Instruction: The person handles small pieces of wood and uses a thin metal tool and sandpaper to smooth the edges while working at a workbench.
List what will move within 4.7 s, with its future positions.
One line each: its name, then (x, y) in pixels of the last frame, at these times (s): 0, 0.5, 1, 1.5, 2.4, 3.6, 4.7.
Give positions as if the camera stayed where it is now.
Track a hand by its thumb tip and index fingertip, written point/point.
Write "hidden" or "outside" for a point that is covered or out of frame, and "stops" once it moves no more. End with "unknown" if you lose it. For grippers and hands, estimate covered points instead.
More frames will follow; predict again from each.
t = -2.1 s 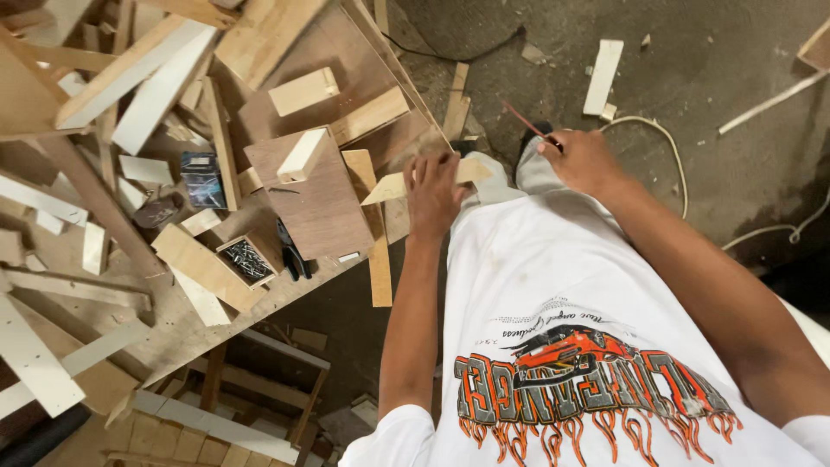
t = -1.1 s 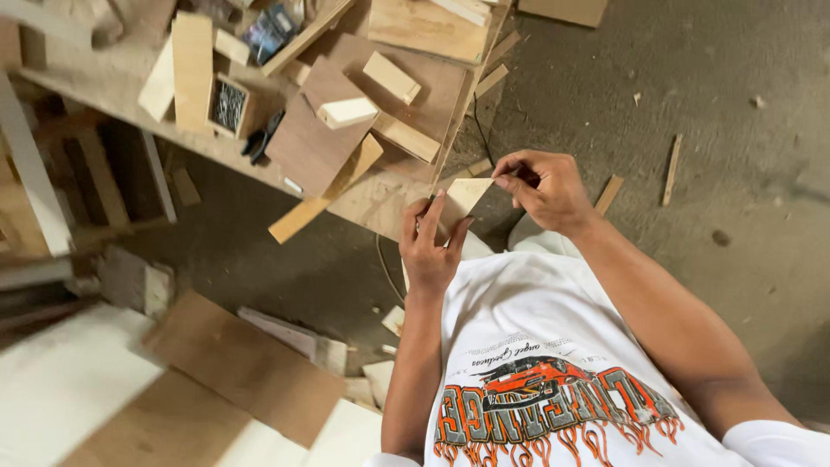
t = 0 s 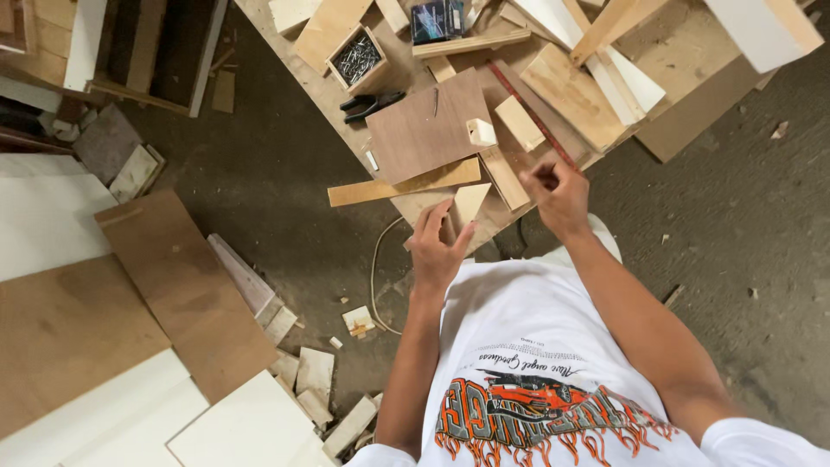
pale wood strip with angled ends: (459, 218) (586, 234) (722, 248) outside outside outside (485, 365)
left hand: (473, 225)/(450, 200) (606, 251)/(584, 219) (743, 267)/(724, 241) outside outside outside (497, 371)/(484, 365)
right hand: (529, 169)/(531, 168) (620, 223)/(609, 206) (783, 225)/(756, 215) outside outside outside (464, 300)/(455, 297)

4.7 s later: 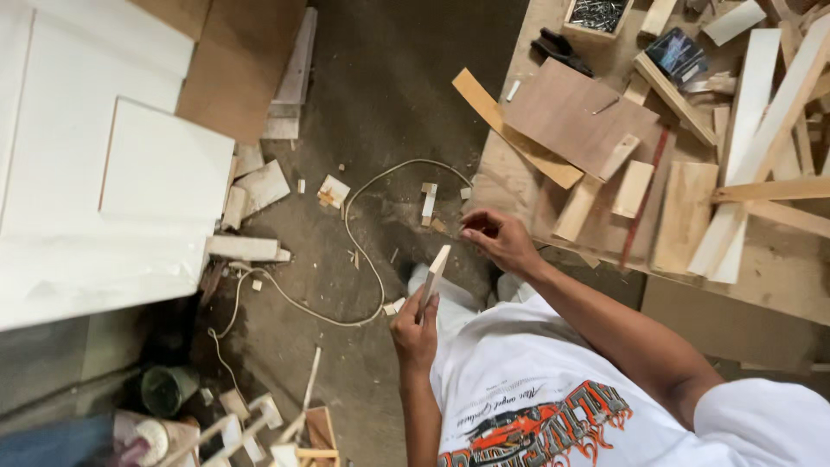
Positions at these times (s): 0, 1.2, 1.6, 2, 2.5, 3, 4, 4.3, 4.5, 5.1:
pale wood strip with angled ends: (431, 283) outside outside outside outside (396, 40) (616, 435) outside outside outside
folded brown sandpaper: hidden outside outside outside outside (432, 101) outside outside outside outside
left hand: (436, 295)/(428, 283) outside outside outside outside (375, 34)/(423, 45) (600, 440)/(651, 441) outside outside outside
right hand: (469, 230)/(464, 222) (694, 10)/(712, 10) outside outside outside (415, 106)/(435, 126) outside outside outside outside

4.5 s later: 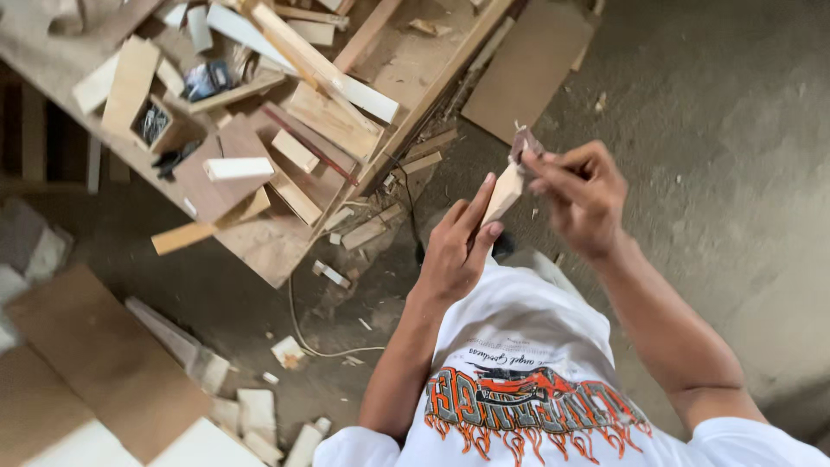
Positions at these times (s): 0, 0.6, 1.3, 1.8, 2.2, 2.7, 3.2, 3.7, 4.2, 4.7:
pale wood strip with angled ends: (499, 202) (475, 85) outside outside (522, 9) (456, 48) (425, 76) (422, 84) (415, 88) (413, 82)
folded brown sandpaper: (527, 148) (484, 31) outside outside outside outside (398, 3) (409, 46) (398, 46) (391, 23)
left hand: (497, 227)/(488, 180) (488, 99)/(456, 56) (553, 7)/outside outside (541, 8)/outside (475, 62)/(432, 41) (438, 83)/(406, 64) (430, 84)/(404, 70) (430, 98)/(391, 73) (430, 101)/(390, 68)
right hand: (531, 187)/(528, 190) (505, 45)/(489, 21) outside outside outside outside (438, 30)/(416, 19) (432, 42)/(418, 40) (428, 43)/(402, 34) (427, 36)/(399, 22)

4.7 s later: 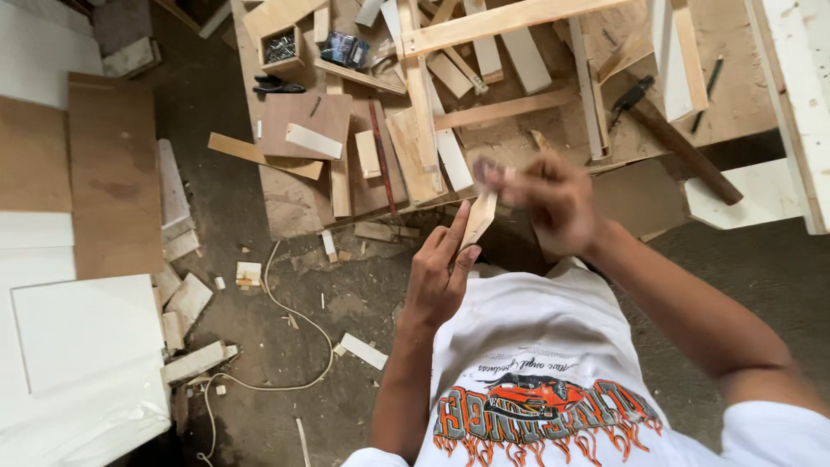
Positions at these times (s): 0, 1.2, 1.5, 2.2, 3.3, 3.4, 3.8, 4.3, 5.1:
pale wood strip with angled ends: (475, 226) (570, 234) (578, 278) (511, 270) (470, 213) (473, 217) (502, 222) (497, 240) (492, 247)
folded brown sandpaper: (490, 176) (654, 162) (619, 219) (557, 177) (566, 156) (556, 161) (541, 202) (508, 218) (508, 209)
left hand: (477, 249)/(465, 204) (582, 249)/(557, 211) (609, 268)/(582, 232) (535, 270)/(518, 232) (443, 250)/(391, 204) (480, 255)/(449, 196) (503, 253)/(493, 207) (498, 263)/(489, 222) (492, 266)/(489, 233)
right hand: (511, 203)/(495, 184) (669, 167)/(643, 149) (641, 217)/(624, 212) (571, 177)/(558, 171) (531, 182)/(535, 161) (524, 187)/(526, 165) (549, 216)/(543, 180) (513, 234)/(511, 207) (510, 239)/(498, 211)

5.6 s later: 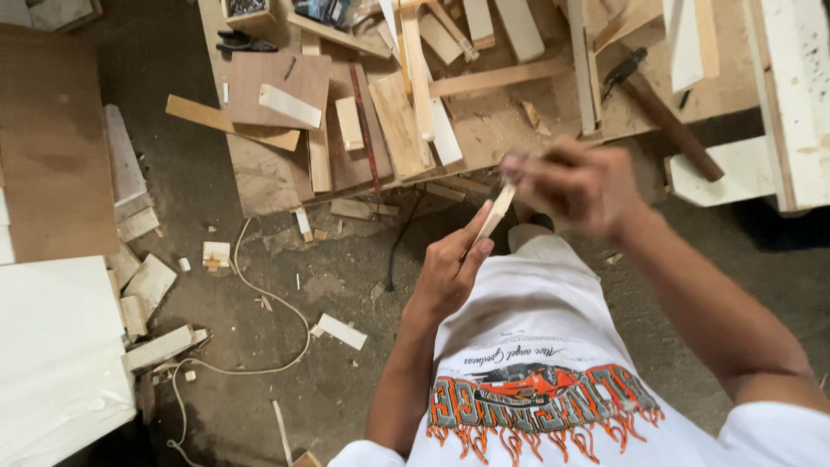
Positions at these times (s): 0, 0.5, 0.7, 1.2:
pale wood strip with angled ends: (490, 221) (488, 207) (491, 203) (491, 188)
folded brown sandpaper: (516, 170) (510, 166) (514, 155) (527, 139)
left hand: (489, 242)/(486, 202) (486, 232)/(482, 195) (485, 227)/(484, 193) (492, 212)/(483, 173)
right hand: (518, 204)/(500, 181) (514, 191)/(497, 171) (516, 178)/(505, 152) (525, 156)/(533, 129)

